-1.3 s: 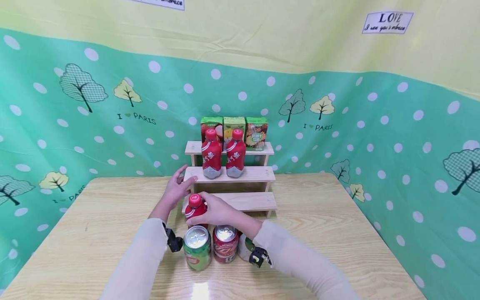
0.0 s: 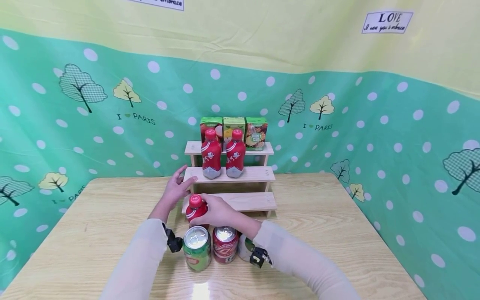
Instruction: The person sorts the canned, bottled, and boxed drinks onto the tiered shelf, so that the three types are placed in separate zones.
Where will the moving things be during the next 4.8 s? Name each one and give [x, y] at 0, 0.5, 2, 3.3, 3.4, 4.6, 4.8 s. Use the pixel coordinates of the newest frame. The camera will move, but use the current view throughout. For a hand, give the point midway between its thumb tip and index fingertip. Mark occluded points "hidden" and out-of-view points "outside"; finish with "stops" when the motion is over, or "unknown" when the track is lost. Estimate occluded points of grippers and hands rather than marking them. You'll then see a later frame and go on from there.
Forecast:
red drink bottle: [197, 212] [199, 209] [244, 186] [265, 162] [264, 160] [259, 154] [259, 154]
right hand: [188, 213] [191, 209] [238, 182] [262, 154] [261, 152] [258, 145] [258, 144]

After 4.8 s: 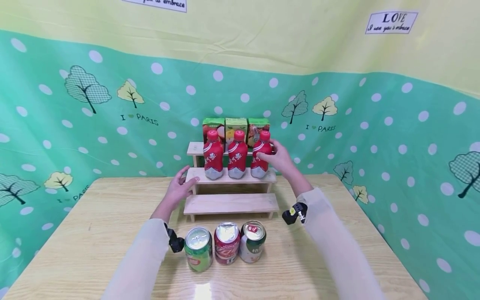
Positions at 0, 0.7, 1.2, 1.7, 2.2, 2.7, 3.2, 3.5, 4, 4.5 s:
dark green and white can: [253, 242] [253, 242] [253, 242] [253, 242] [253, 242] [253, 242] [253, 242] [252, 241] [253, 241] [259, 231]
right hand: [260, 145] [266, 150] [265, 161] [259, 181] [256, 211] [254, 233] [249, 234] [247, 235] [248, 235] [254, 226]

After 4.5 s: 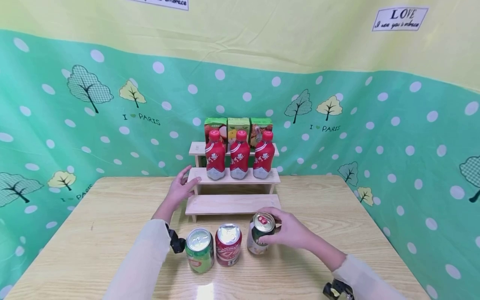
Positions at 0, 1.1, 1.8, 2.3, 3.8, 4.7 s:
dark green and white can: [261, 233] [257, 212] [248, 205] [240, 203] [220, 196] [215, 192]
right hand: [256, 228] [252, 203] [242, 194] [234, 193] [214, 186] [210, 182]

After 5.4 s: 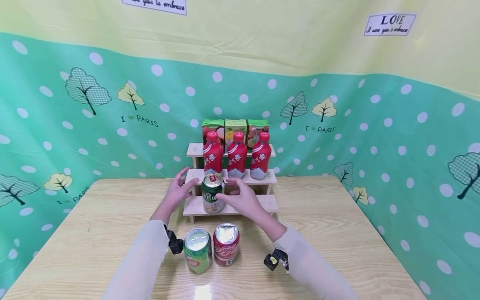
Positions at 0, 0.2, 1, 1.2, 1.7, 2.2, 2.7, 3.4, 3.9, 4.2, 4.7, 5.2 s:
red cola can: [227, 245] [227, 245] [227, 245] [227, 245] [226, 244] [226, 243] [226, 244] [228, 244] [231, 243] [234, 239] [237, 236] [242, 233]
right hand: [218, 187] [221, 192] [224, 224] [225, 231] [224, 239] [221, 240] [220, 240] [221, 240] [226, 238] [229, 234] [232, 231] [237, 227]

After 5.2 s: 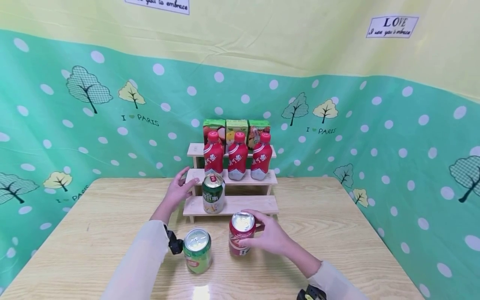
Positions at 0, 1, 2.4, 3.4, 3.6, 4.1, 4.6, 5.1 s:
red cola can: [242, 233] [253, 220] [250, 205] [243, 192] stops
right hand: [237, 227] [248, 213] [246, 196] [241, 184] [242, 184] [247, 187] [248, 197] [225, 224]

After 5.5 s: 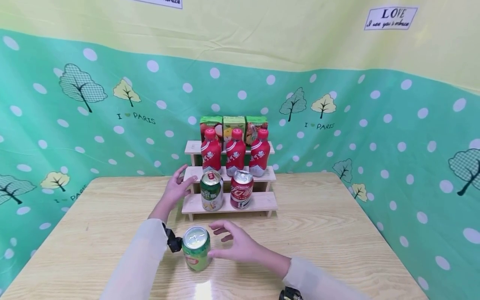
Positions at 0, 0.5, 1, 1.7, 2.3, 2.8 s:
light green soda can: [197, 248] [196, 247] [198, 247] [226, 234] [261, 215] [270, 193]
right hand: [206, 240] [192, 243] [191, 244] [222, 230] [258, 210] [270, 188]

